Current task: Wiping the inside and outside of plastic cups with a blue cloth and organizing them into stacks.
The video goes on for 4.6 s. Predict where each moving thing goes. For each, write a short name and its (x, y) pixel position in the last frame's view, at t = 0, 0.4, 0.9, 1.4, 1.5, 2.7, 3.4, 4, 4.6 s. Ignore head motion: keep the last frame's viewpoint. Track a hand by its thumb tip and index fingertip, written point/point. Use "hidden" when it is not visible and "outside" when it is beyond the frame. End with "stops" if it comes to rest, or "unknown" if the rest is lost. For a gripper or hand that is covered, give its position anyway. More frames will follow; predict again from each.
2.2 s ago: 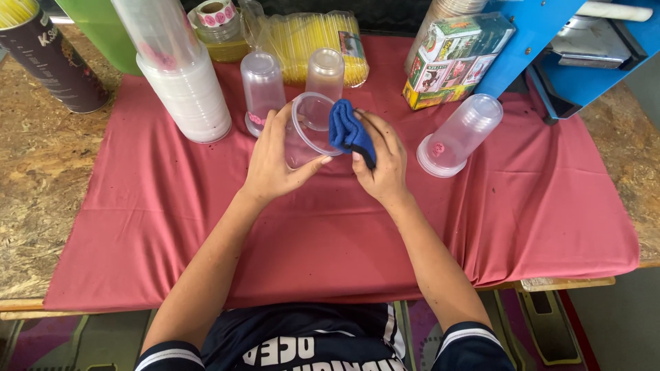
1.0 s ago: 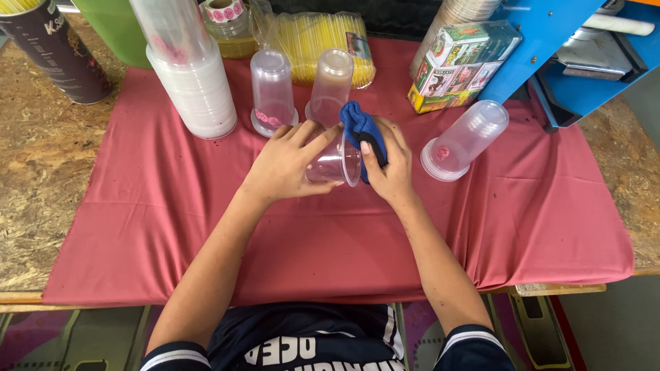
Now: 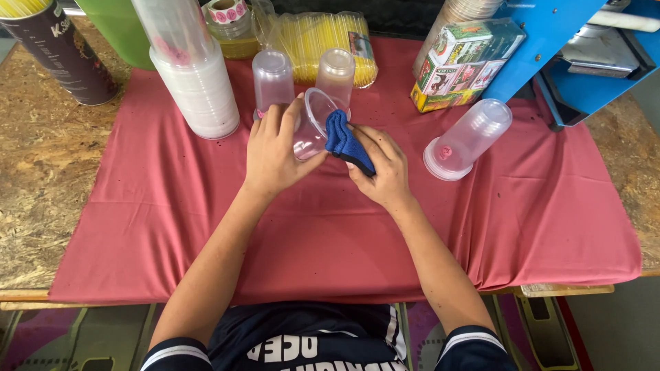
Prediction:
clear plastic cup with pink sticker: (310, 128) (315, 132) (316, 132) (308, 127) (308, 127) (331, 156) (330, 161) (315, 151) (304, 122)
blue cloth with black trim: (346, 142) (357, 130) (358, 138) (350, 135) (349, 135) (360, 142) (356, 145) (343, 142) (350, 137)
left hand: (330, 150)/(301, 99) (334, 157)/(305, 103) (337, 161)/(309, 104) (327, 149)/(298, 93) (326, 148)/(299, 93) (343, 187)/(337, 127) (339, 184)/(339, 135) (336, 168)/(321, 112) (326, 146)/(298, 97)
right hand: (346, 159)/(350, 131) (357, 143)/(363, 119) (370, 142)/(376, 108) (360, 153)/(357, 111) (356, 152)/(359, 111) (366, 136)/(363, 110) (357, 139)/(355, 114) (348, 161)/(341, 132) (355, 156)/(351, 125)

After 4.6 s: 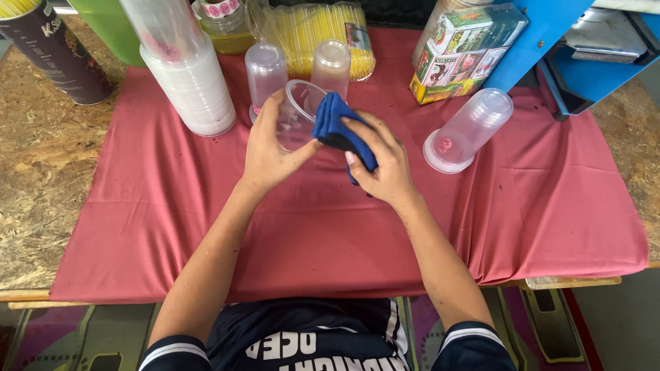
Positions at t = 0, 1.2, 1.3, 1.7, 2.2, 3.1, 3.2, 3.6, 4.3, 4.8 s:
clear plastic cup with pink sticker: (297, 117) (325, 157) (322, 155) (321, 157) (334, 154) (271, 113) (267, 112) (275, 103) (331, 150) (337, 152)
blue cloth with black trim: (342, 132) (370, 127) (377, 124) (359, 133) (361, 129) (336, 164) (329, 176) (324, 188) (328, 195) (328, 195)
left hand: (319, 142)/(290, 92) (330, 173)/(338, 121) (332, 173)/(335, 116) (337, 181)/(338, 126) (349, 188)/(342, 122) (250, 113)/(246, 72) (241, 113)/(242, 75) (259, 105)/(247, 68) (336, 152)/(330, 102) (337, 173)/(330, 114)
right hand: (348, 151)/(343, 120) (386, 122)/(370, 113) (398, 113)/(380, 104) (368, 128)/(358, 124) (368, 120)/(353, 129) (336, 176)/(328, 147) (329, 188)/(319, 157) (315, 210)/(306, 169) (329, 170)/(338, 126) (340, 176)/(344, 130)

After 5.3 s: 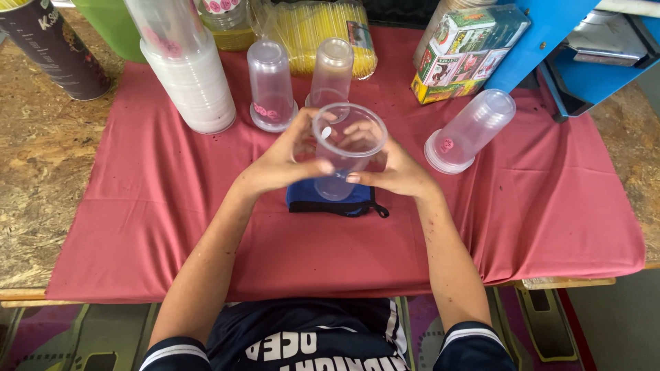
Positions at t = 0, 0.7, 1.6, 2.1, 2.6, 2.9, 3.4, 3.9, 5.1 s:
clear plastic cup with pink sticker: (342, 150) (331, 153) (353, 126) (355, 119) (353, 105) (338, 118) (337, 123) (358, 105) (355, 111)
left hand: (338, 175)/(332, 119) (262, 102)/(308, 102) (318, 135)/(326, 105) (321, 134)/(326, 97) (315, 128)/(322, 83) (309, 133)/(317, 94) (308, 135)/(312, 101) (303, 117)/(310, 96) (301, 119)/(299, 118)
right hand: (347, 181)/(346, 130) (337, 183)/(335, 129) (381, 123)/(354, 109) (383, 120)/(374, 101) (348, 151)/(368, 90) (341, 158)/(365, 101) (340, 157)/(361, 102) (352, 143)/(373, 90) (360, 141)/(364, 98)

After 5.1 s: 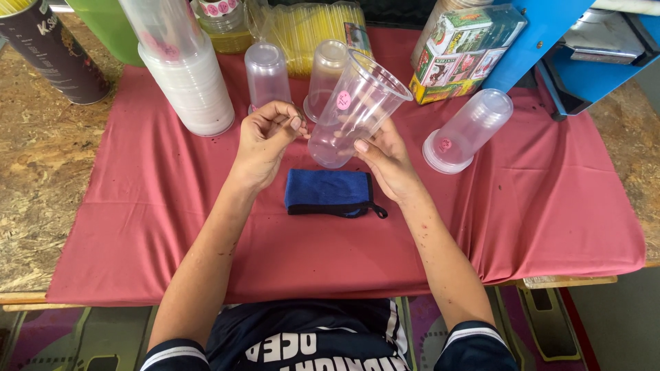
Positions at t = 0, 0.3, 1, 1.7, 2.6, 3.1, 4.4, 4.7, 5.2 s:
clear plastic cup with pink sticker: (353, 112) (354, 112) (352, 111) (344, 114) (344, 121) (340, 112) (325, 105) stops
left hand: (299, 120)/(297, 120) (297, 119)/(297, 118) (302, 120)/(305, 116) (314, 129)/(313, 117) (327, 148)/(328, 105) (327, 140)/(320, 96) (322, 134)/(304, 104) (319, 130)/(301, 103) (318, 129)/(299, 102)
right hand: (358, 142)/(362, 99) (357, 141)/(363, 96) (365, 136)/(359, 105) (373, 120)/(346, 112) (379, 123)/(332, 147) (368, 125)/(338, 139) (329, 160)/(328, 131) stops

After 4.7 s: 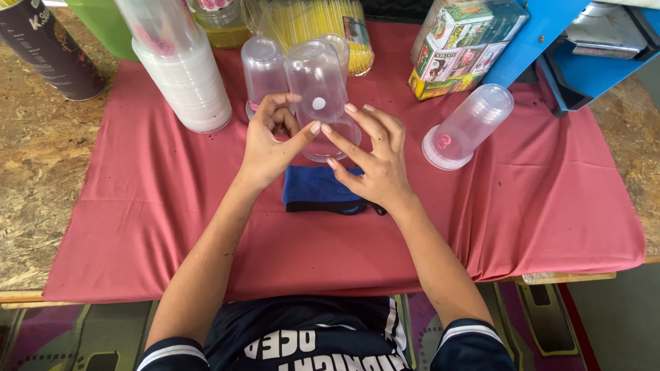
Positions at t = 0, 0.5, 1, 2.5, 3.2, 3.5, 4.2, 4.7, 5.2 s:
clear plastic cup with pink sticker: (321, 99) (319, 98) (318, 97) (343, 98) (342, 99) (342, 99) (341, 93) (345, 104) (362, 90)
left hand: (317, 126)/(298, 99) (316, 125)/(297, 98) (317, 126)/(298, 96) (320, 126)/(317, 96) (319, 126)/(316, 98) (319, 128)/(317, 99) (317, 128)/(309, 97) (321, 130)/(314, 92) (323, 130)/(315, 83)
right hand: (328, 156)/(324, 130) (329, 152)/(322, 127) (330, 152)/(331, 120) (363, 127)/(367, 99) (361, 128)/(365, 99) (359, 128)/(365, 97) (347, 136)/(366, 94) (346, 140)/(367, 100) (361, 124)/(359, 103)

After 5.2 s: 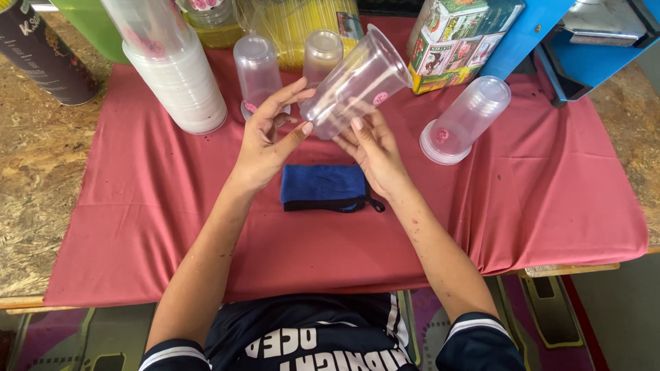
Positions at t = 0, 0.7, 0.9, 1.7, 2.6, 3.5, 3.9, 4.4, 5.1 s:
clear plastic cup with pink sticker: (354, 86) (343, 100) (343, 100) (348, 92) (344, 94) (445, 77) (570, 74) (487, 103) (477, 111)
left hand: (316, 127)/(306, 79) (301, 113)/(310, 100) (303, 114)/(310, 100) (299, 115)/(308, 98) (320, 133)/(321, 110) (345, 150)/(345, 109) (422, 168)/(423, 128) (427, 192)/(433, 154) (433, 183)/(439, 163)
right hand: (355, 120)/(352, 98) (367, 113)/(337, 137) (366, 112)/(335, 138) (359, 116)/(341, 114) (352, 118)/(353, 100) (465, 97)/(526, 62) (577, 62)/(649, 35) (480, 89)/(507, 53) (470, 105)/(494, 75)

